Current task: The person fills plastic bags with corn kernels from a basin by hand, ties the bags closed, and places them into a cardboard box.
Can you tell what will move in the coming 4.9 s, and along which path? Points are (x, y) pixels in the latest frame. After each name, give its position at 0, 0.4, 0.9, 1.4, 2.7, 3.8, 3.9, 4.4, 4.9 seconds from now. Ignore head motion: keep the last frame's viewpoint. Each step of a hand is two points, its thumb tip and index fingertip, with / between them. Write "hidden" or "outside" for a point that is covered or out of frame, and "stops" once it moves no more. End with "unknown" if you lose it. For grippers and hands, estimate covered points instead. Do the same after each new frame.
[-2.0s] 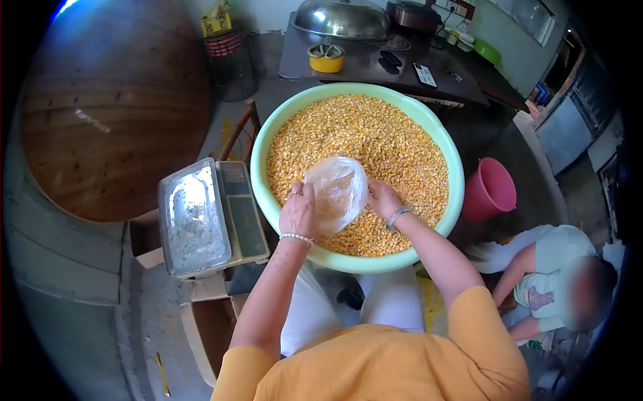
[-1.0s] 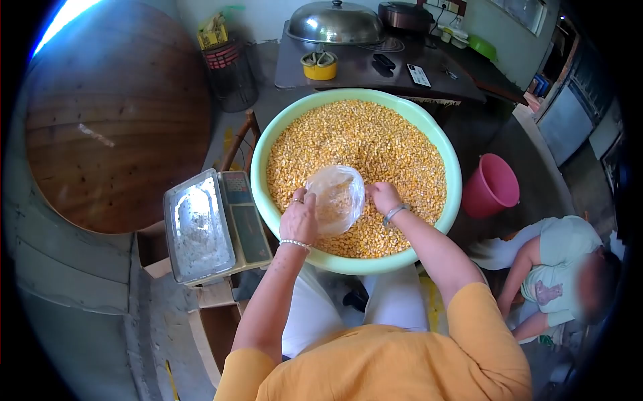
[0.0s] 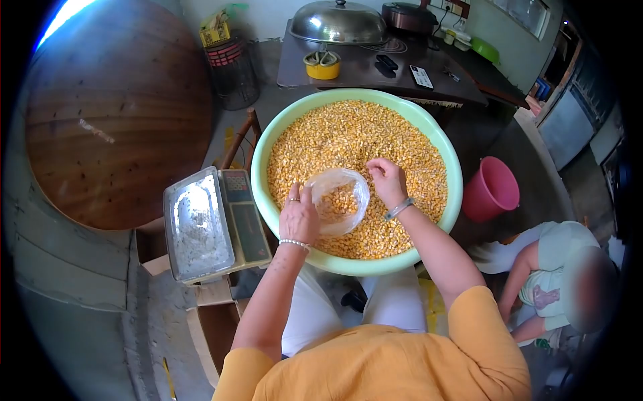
left hand: (309, 205)/(307, 188) (317, 209)/(304, 182) (315, 204)/(301, 183) (307, 207)/(304, 200) (310, 205)/(306, 206) (307, 212)/(302, 204) (306, 211)/(302, 201) (314, 208)/(298, 185) (303, 211)/(295, 187)
right hand: (371, 169)/(368, 164) (364, 202)/(364, 197) (373, 184)/(379, 190) (322, 194)/(323, 198) (374, 183)/(380, 193) (341, 242)/(332, 242) (343, 230)/(330, 230) (361, 207)/(363, 201) (367, 197)/(373, 203)

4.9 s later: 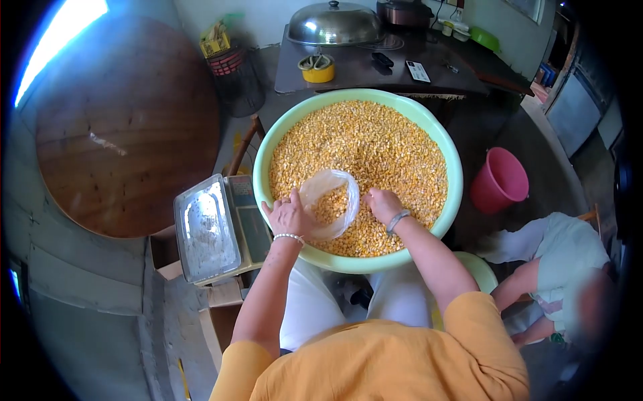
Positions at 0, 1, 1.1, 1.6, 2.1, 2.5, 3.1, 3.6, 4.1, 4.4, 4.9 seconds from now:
left hand: (301, 212)/(293, 189) (295, 210)/(294, 201) (298, 210)/(293, 202) (299, 214)/(293, 203) (305, 210)/(295, 207) (296, 205)/(293, 209) (294, 206)/(292, 208) (293, 208)/(293, 209) (294, 208)/(293, 209) (303, 209)/(294, 206) (321, 209)/(310, 186)
right hand: (364, 196)/(371, 201) (325, 226)/(320, 223) (338, 242)/(333, 240) (371, 196)/(372, 186) (358, 204)/(367, 206) (370, 182)/(371, 192) (309, 199)/(307, 196) outside (423, 41)/(416, 40) (377, 188)/(383, 184) (375, 198)/(379, 172)

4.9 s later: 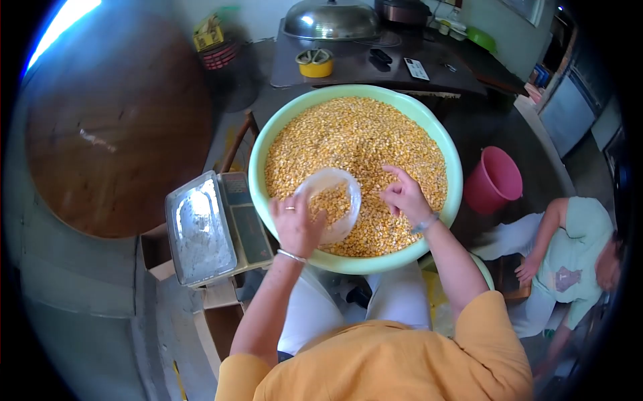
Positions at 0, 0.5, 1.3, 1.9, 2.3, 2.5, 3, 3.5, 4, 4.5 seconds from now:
clear plastic bag: (330, 205) (330, 205) (330, 205) (330, 205) (330, 205) (325, 205) (326, 206) (323, 207) (329, 213) (317, 196)
left hand: (323, 209)/(313, 185) (441, 251)/(432, 213) (444, 260)/(434, 231) (411, 254)/(407, 235) (318, 224)/(302, 201) (309, 217)/(285, 196) (298, 207)/(294, 200) (293, 204)/(291, 201) (295, 203)/(294, 202) (302, 215)/(291, 197)
right hand: (379, 197)/(382, 171) (448, 250)/(433, 207) (445, 260)/(438, 227) (431, 241)/(423, 216) (368, 211)/(371, 196) (357, 213)/(363, 203) (370, 185)/(373, 196) (302, 194)/(303, 193) (346, 251)/(346, 245) (371, 192)/(373, 184)

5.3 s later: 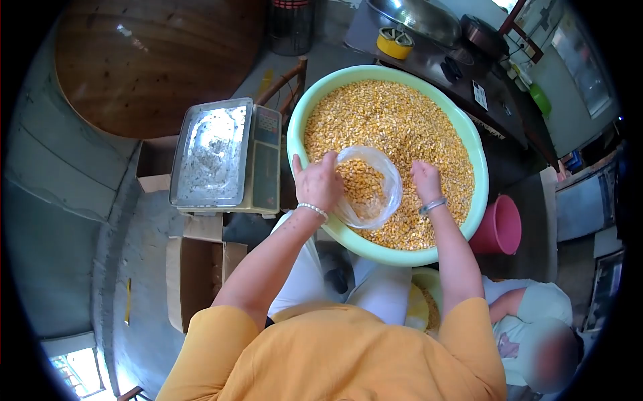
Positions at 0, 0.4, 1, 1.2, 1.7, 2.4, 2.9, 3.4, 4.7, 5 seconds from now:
left hand: (334, 174)/(334, 155) (333, 173)/(333, 155) (342, 173)/(337, 159) (342, 173)/(337, 160) (345, 172)/(338, 164) (342, 170)/(336, 169) (338, 170)/(334, 171) (345, 172)/(339, 167) stops
right hand: (411, 163)/(409, 172) (350, 172)/(349, 173) (422, 164)/(417, 159) (422, 182)/(420, 176) (399, 192)/(403, 198) (408, 178)/(409, 188) (358, 161)/(357, 167) (387, 173)/(377, 167) (422, 181)/(425, 188) (423, 174)/(423, 181)

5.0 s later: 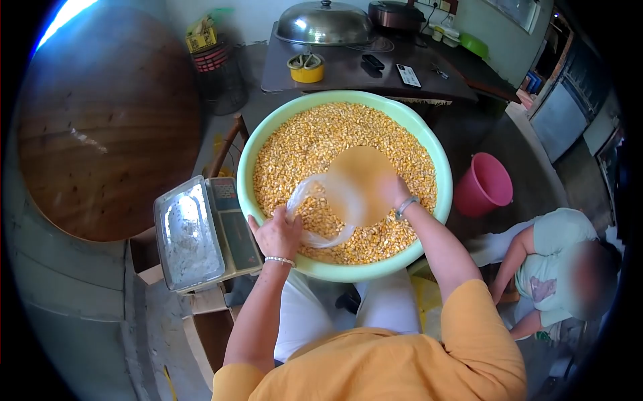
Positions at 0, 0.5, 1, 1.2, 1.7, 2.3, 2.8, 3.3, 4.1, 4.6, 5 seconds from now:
right hand: (375, 181)/(378, 186) (296, 211)/(298, 210) (325, 250)/(319, 249) (324, 212)/(313, 211) (327, 142)/(331, 128) (359, 198)/(350, 186) (355, 189)/(365, 189) (348, 173)/(354, 185) (345, 168)/(338, 163) (353, 193)/(357, 189) (357, 192)/(363, 195)

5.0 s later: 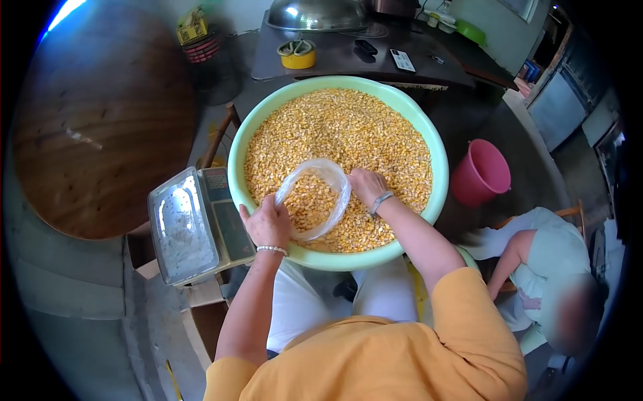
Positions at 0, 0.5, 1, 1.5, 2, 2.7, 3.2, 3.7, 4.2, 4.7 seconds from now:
left hand: (278, 204)/(276, 202) (276, 201)/(274, 200) (272, 201)/(269, 201) (278, 202)/(270, 198) (280, 206)/(270, 197) (278, 205)/(272, 200) (274, 206)/(273, 203) (274, 215)/(270, 201) (271, 188)/(274, 185) (267, 179)/(271, 189)
right hand: (350, 179)/(356, 182) (355, 154)/(361, 162) (281, 188)/(283, 190) (360, 155)/(355, 155) (348, 190)/(356, 189) (361, 156)/(363, 172) (302, 179)/(303, 172) (346, 168)/(347, 171) (350, 150)/(342, 152) (349, 171)/(347, 173)

